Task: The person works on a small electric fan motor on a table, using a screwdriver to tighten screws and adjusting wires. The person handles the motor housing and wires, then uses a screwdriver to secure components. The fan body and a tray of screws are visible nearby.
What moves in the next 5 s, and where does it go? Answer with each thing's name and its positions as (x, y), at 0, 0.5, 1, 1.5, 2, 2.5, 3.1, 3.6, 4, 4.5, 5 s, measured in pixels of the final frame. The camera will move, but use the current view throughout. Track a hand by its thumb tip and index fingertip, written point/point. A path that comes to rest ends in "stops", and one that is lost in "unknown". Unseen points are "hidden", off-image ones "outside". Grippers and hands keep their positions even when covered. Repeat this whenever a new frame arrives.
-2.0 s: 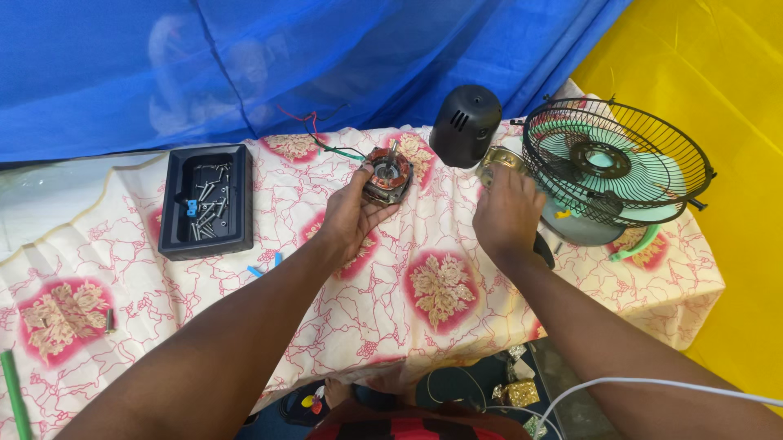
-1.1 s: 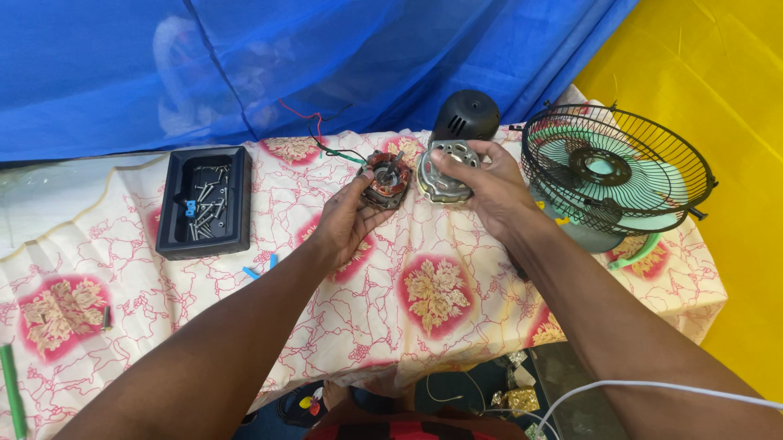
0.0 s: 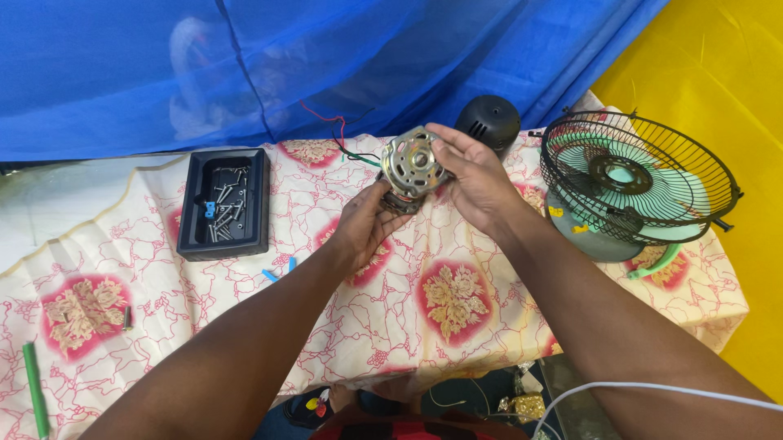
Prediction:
small electric fan motor with wires: (401, 196) (406, 190) (410, 186) (409, 187) (412, 188) (411, 184) (408, 191) (423, 195) (443, 191) (459, 193) (465, 193)
perforated metal motor end cover: (416, 163) (414, 172) (415, 174) (414, 177) (416, 177) (416, 177) (408, 187) (424, 205) (446, 210) (459, 208) (466, 209)
left hand: (385, 181)/(400, 186) (384, 180)/(400, 185) (371, 173)/(404, 183) (374, 179)/(402, 185) (376, 177)/(403, 189) (376, 176)/(404, 184) (388, 184)/(405, 185) (416, 190)/(415, 177) (441, 219)/(444, 170) (453, 220)/(461, 173) (459, 220)/(448, 177)
right hand: (438, 143)/(426, 129) (429, 154)/(423, 145) (403, 190)/(425, 147) (416, 200)/(419, 154) (415, 197)/(424, 149) (405, 198)/(428, 157) (433, 183)/(422, 185) (438, 197)/(432, 181) (461, 217)/(466, 174) (471, 230)/(480, 169) (468, 230)/(476, 169)

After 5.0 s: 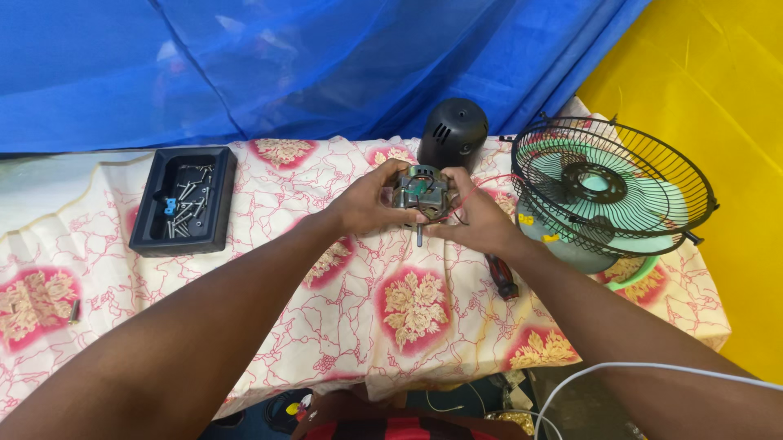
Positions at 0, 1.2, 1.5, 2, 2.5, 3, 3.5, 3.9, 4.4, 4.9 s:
small electric fan motor with wires: (422, 196) (383, 208) (365, 222) (366, 207) stops
perforated metal motor end cover: (421, 211) (386, 223) (375, 232) (366, 221) stops
left hand: (415, 223)/(410, 180) (377, 239)/(373, 185) (364, 247)/(369, 202) (228, 192)/(221, 188) (188, 221)/(178, 191) (283, 147)/(278, 151) (391, 145)/(391, 137) (402, 142)/(390, 161) (388, 124)/(394, 132) (396, 142)/(401, 140)
right hand: (423, 232)/(434, 172) (398, 181)/(388, 165) (298, 162)/(305, 161) (342, 160)/(342, 162) (354, 165)/(355, 165) (364, 144)/(368, 145) (395, 159)/(397, 157) (408, 162)/(410, 154) (404, 153)/(408, 146) (402, 152)/(402, 156)

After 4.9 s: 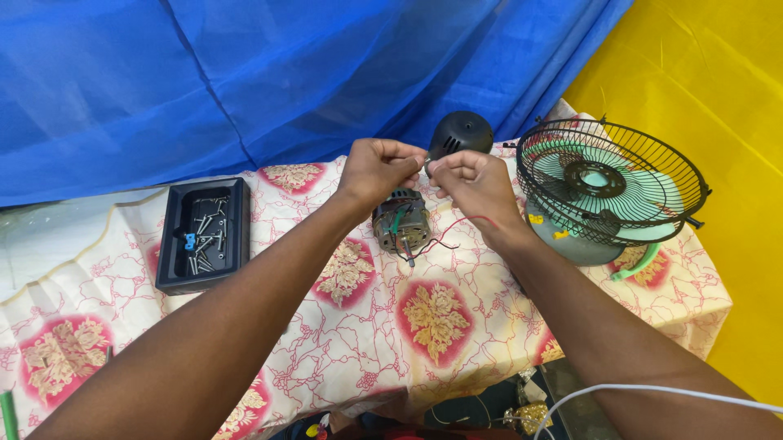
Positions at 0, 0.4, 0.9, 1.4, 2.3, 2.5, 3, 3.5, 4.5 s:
perforated metal motor end cover: (405, 237) (405, 237) (405, 237) (405, 237) (406, 237) (406, 236) (407, 237) (395, 227) (391, 224)
long silver screw: (427, 160) (440, 172) (449, 178) (442, 174) (430, 188) (423, 185) (424, 200) (427, 195) (423, 215)
left hand: (424, 159)/(427, 156) (435, 172)/(437, 159) (442, 175)/(444, 163) (437, 167)/(439, 156) (388, 195)/(381, 181) (399, 228)/(389, 179) (411, 245)/(388, 190) (400, 230)/(415, 184) (370, 223)/(411, 176)
right hand: (433, 168)/(432, 172) (448, 168)/(447, 166) (456, 175)/(452, 175) (450, 171)/(443, 181) (435, 184)/(433, 178) (426, 180)/(423, 175) (425, 196)/(421, 194) (432, 198)/(429, 192) (416, 222)/(425, 212)

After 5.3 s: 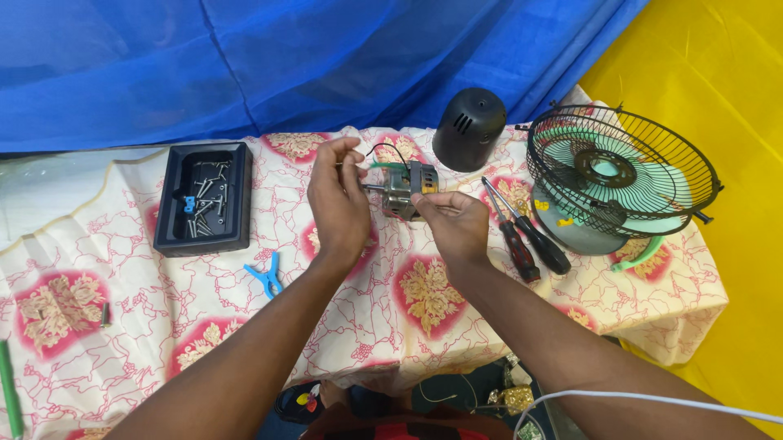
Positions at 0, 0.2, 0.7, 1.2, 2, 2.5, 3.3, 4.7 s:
left hand: (348, 156)/(354, 145) (357, 114)/(350, 99) (398, 194)/(401, 172) (391, 200)/(389, 193) (393, 196)/(390, 189) (398, 196)/(395, 190) (398, 196)/(394, 195) (401, 192)/(398, 199)

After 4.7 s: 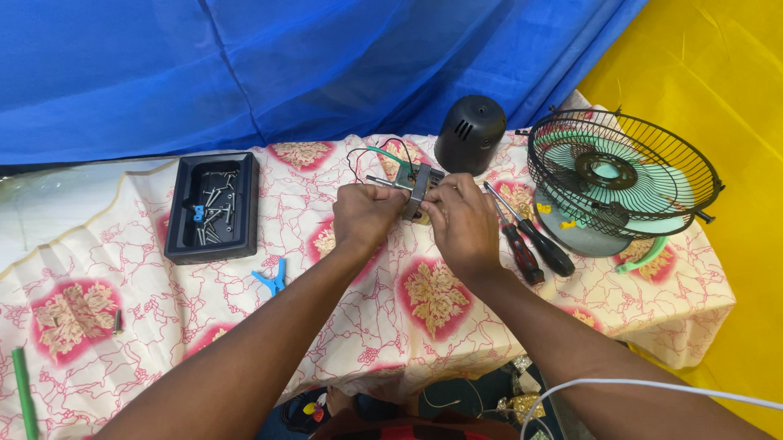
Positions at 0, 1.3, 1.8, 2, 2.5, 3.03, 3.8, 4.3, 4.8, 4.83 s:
small electric fan motor with wires: (418, 192) (419, 188) (418, 188) (418, 188) (419, 187) (419, 185) (416, 178) (429, 180) stops
perforated metal motor end cover: (405, 185) (404, 184) (405, 182) (404, 183) (406, 180) (407, 176) (417, 161) stops
red and black handled screwdriver: (514, 241) (514, 241) (514, 241) (514, 241) (514, 241) (514, 241) (514, 241) (514, 241) (500, 204) (500, 204)
left hand: (403, 196)/(401, 202) (395, 196)/(396, 196) (398, 193)/(388, 196) (398, 198)/(388, 194) (400, 194)/(385, 192) (403, 189)/(387, 184) (399, 180)/(383, 161) (405, 185)/(404, 165) stops
right hand: (423, 206)/(431, 201) (421, 206)/(427, 198) (421, 205)/(427, 198) (421, 206)/(427, 196) (422, 206)/(428, 198) (425, 210)/(427, 200) (434, 184)/(439, 163) (445, 195)/(453, 165) (498, 223)/(513, 208) (498, 224)/(513, 210)

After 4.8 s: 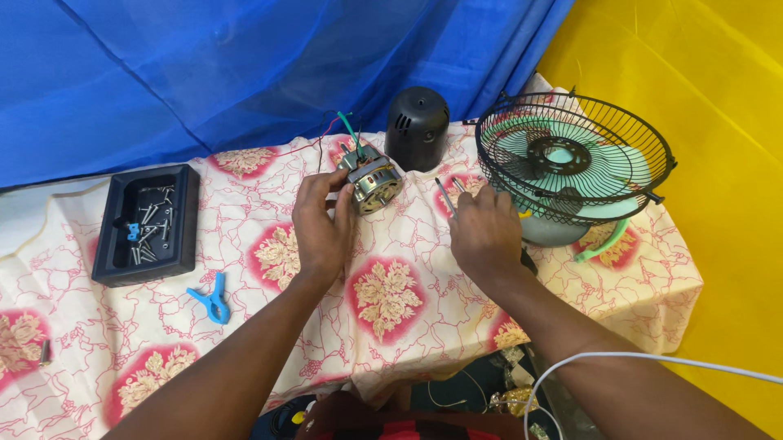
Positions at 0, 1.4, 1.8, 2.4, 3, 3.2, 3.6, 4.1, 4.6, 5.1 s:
red and black handled screwdriver: (450, 203) (420, 214) (419, 216) (424, 210) (426, 214) (429, 215) (423, 215) stops
right hand: (452, 223)/(466, 207) (417, 225)/(414, 207) (416, 229)/(412, 208) (426, 221)/(436, 221) (424, 219)/(438, 213) (428, 228)/(446, 217) (413, 233)/(437, 212) (417, 227)/(436, 215) (415, 232)/(438, 226) (413, 227)/(434, 231)

